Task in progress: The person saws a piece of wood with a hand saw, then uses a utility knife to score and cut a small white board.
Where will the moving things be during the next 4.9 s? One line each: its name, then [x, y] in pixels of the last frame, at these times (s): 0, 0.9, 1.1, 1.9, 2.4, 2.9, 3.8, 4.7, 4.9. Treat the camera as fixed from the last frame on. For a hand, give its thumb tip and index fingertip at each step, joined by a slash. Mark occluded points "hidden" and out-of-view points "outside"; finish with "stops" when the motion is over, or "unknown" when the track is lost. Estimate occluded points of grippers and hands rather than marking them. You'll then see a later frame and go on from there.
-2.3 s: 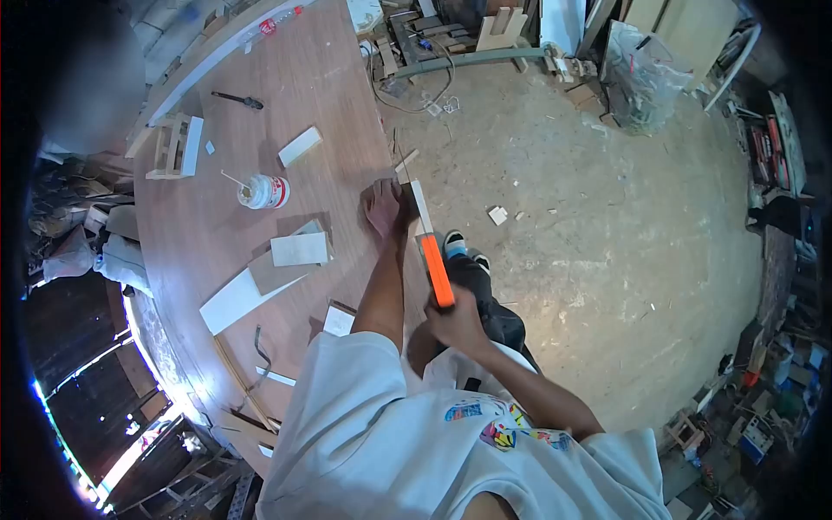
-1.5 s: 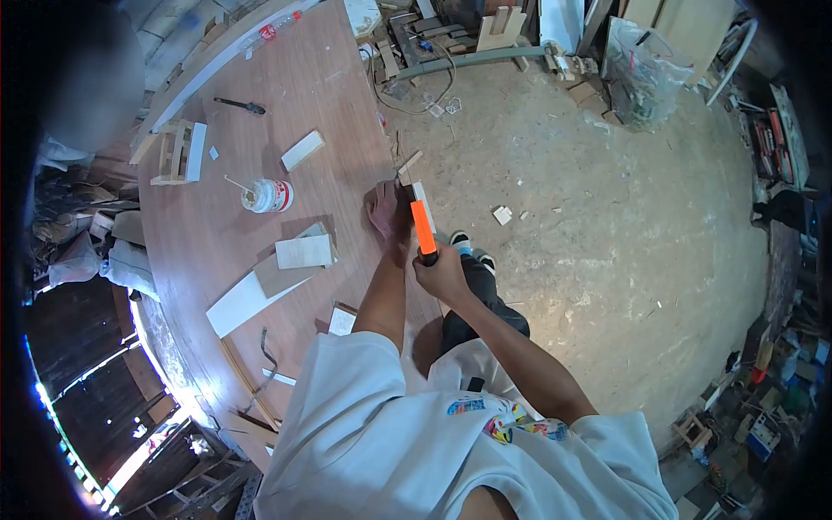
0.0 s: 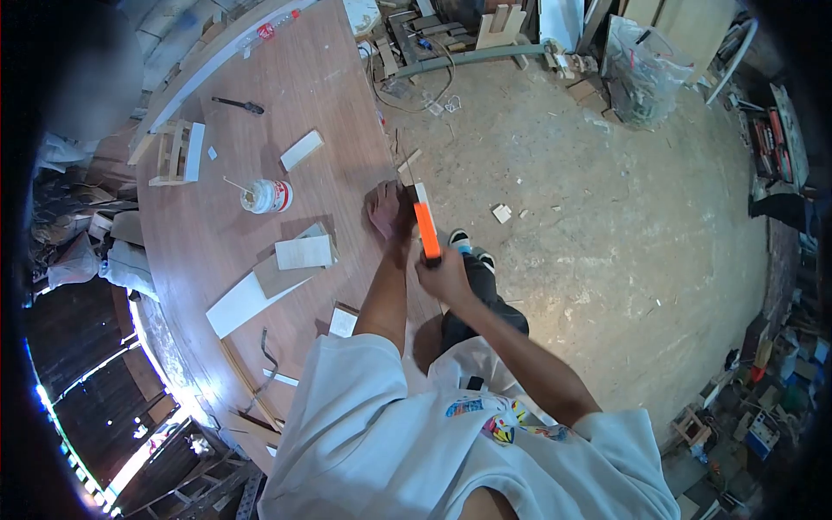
hand saw with orange handle: [422, 213] [417, 206] [437, 256] [430, 216] [428, 254] [424, 222] [424, 219] [429, 238] [415, 212]
right hand: [420, 262]/[429, 265] [418, 253]/[425, 254] [435, 315]/[440, 308] [428, 270]/[436, 272] [425, 318]/[427, 310] [424, 279]/[432, 278] [426, 273]/[434, 276] [433, 291]/[441, 292] [416, 263]/[424, 264]

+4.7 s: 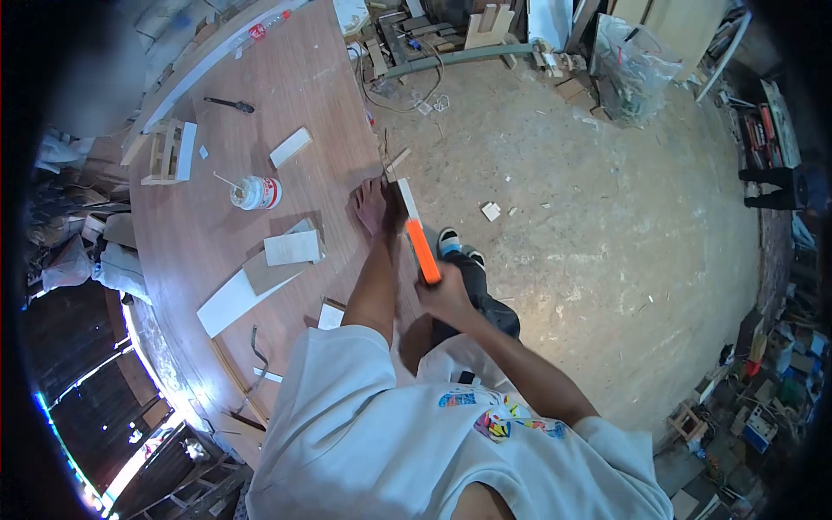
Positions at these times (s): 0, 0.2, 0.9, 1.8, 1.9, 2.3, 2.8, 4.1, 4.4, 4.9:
hand saw with orange handle: [415, 230] [401, 205] [422, 207] [426, 264] [416, 232] [421, 263] [422, 264] [396, 208] [410, 257] [414, 244]
small pale wood block: [404, 200] [404, 192] [413, 219] [404, 203] stops
left hand: [386, 182]/[379, 180] [386, 182]/[379, 180] [403, 188]/[397, 188] [383, 178]/[375, 177] stops
right hand: [419, 283]/[427, 284] [403, 255]/[410, 256] [417, 253]/[426, 255] [426, 318]/[436, 321] [421, 289]/[431, 291] [425, 322]/[429, 315] [425, 322]/[429, 320] [395, 257]/[398, 248] [409, 322]/[412, 311] [407, 315]/[414, 311]

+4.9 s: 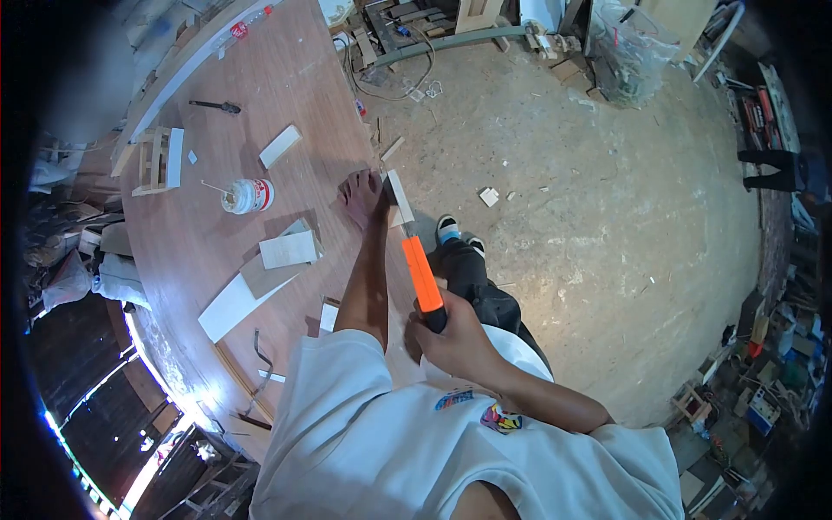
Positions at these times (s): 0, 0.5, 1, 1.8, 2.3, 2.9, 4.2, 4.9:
hand saw with orange handle: [412, 247] [406, 233] [401, 225] [392, 195] [393, 199] [394, 214] [414, 247] [392, 204]
small pale wood block: [397, 199] [395, 196] [395, 194] [390, 180] [392, 182] [394, 191] [396, 195] [393, 187]
right hand: [408, 320]/[415, 316] [407, 291]/[413, 286] [403, 283]/[405, 274] [398, 242]/[401, 238] [398, 250]/[404, 250] [400, 267]/[406, 266] [421, 307]/[428, 309] [399, 258]/[404, 256]

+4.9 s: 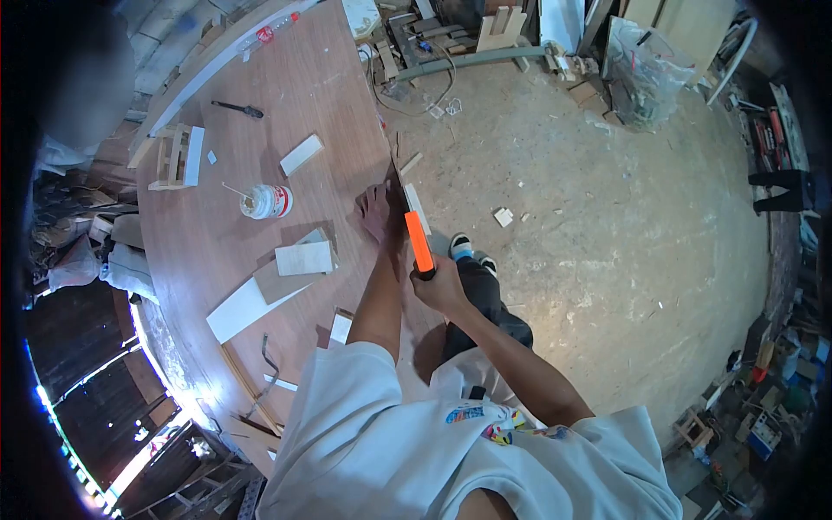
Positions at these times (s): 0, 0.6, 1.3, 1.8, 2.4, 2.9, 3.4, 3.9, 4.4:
hand saw with orange handle: [412, 221] [418, 225] [431, 239] [433, 263] [444, 282] [451, 268] [441, 279] [435, 254] [430, 241]
right hand: [415, 275]/[421, 273] [418, 275]/[427, 276] [429, 302]/[438, 298] [434, 330]/[441, 329] [443, 345]/[450, 343] [448, 331]/[454, 329] [442, 344]/[448, 345] [436, 320]/[444, 318] [431, 298]/[439, 299]

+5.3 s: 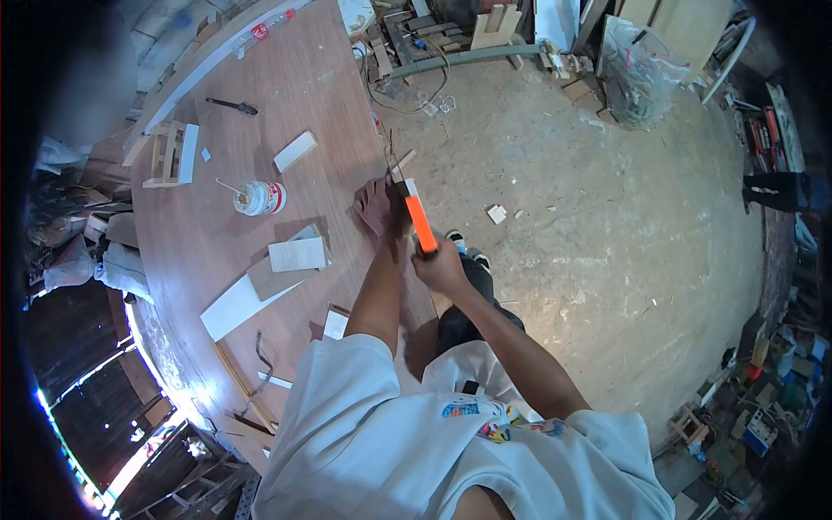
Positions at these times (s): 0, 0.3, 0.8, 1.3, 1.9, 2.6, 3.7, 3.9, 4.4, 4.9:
hand saw with orange handle: [413, 205] [434, 258] [428, 254] [422, 240] [432, 265] [431, 256] [430, 236] [412, 191] [415, 186] [405, 168]
small pale wood block: [410, 191] [411, 205] [410, 205] [408, 203] [412, 207] [411, 207] [414, 206] stops
right hand: [416, 261]/[425, 262] [436, 317]/[443, 315] [431, 318]/[437, 319] [424, 297]/[432, 296] [435, 327]/[446, 326] [435, 316]/[444, 318] [427, 288]/[436, 288] [406, 229]/[414, 231] [414, 216]/[420, 213] [383, 137]/[388, 140]

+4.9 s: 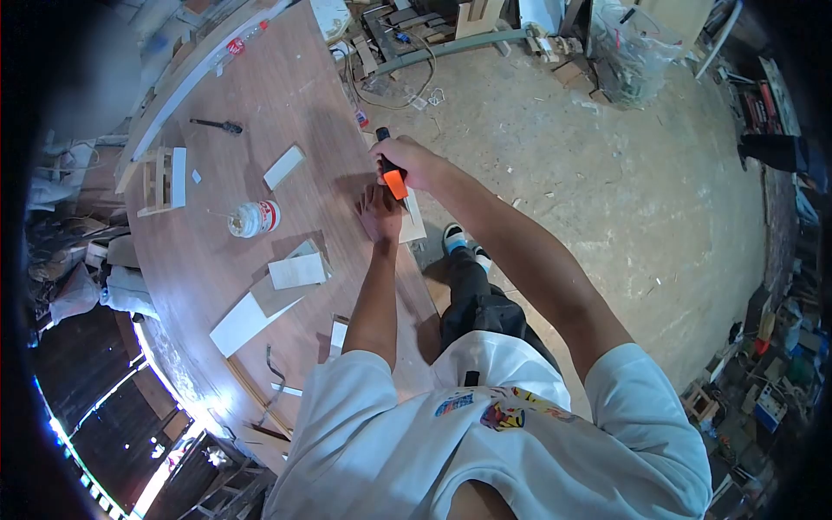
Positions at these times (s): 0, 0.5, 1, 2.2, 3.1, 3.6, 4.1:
hand saw with orange handle: [394, 181] [403, 207] [387, 163] [401, 200] [451, 207] [485, 191] [467, 222]
small pale wood block: [410, 220] [412, 226] [403, 216] [396, 189] [396, 202] [368, 225] [357, 223]
left hand: [391, 192]/[384, 186] [392, 190]/[382, 186] [388, 177]/[378, 172] [378, 174]/[373, 179] [371, 184]/[368, 186] [388, 228]/[345, 229] [368, 241]/[343, 251]
right hand: [369, 151]/[374, 154] [383, 183]/[383, 179] [377, 176]/[380, 170] [402, 247]/[410, 253] [454, 262]/[469, 264] [498, 245]/[503, 250] [490, 287]/[499, 289]

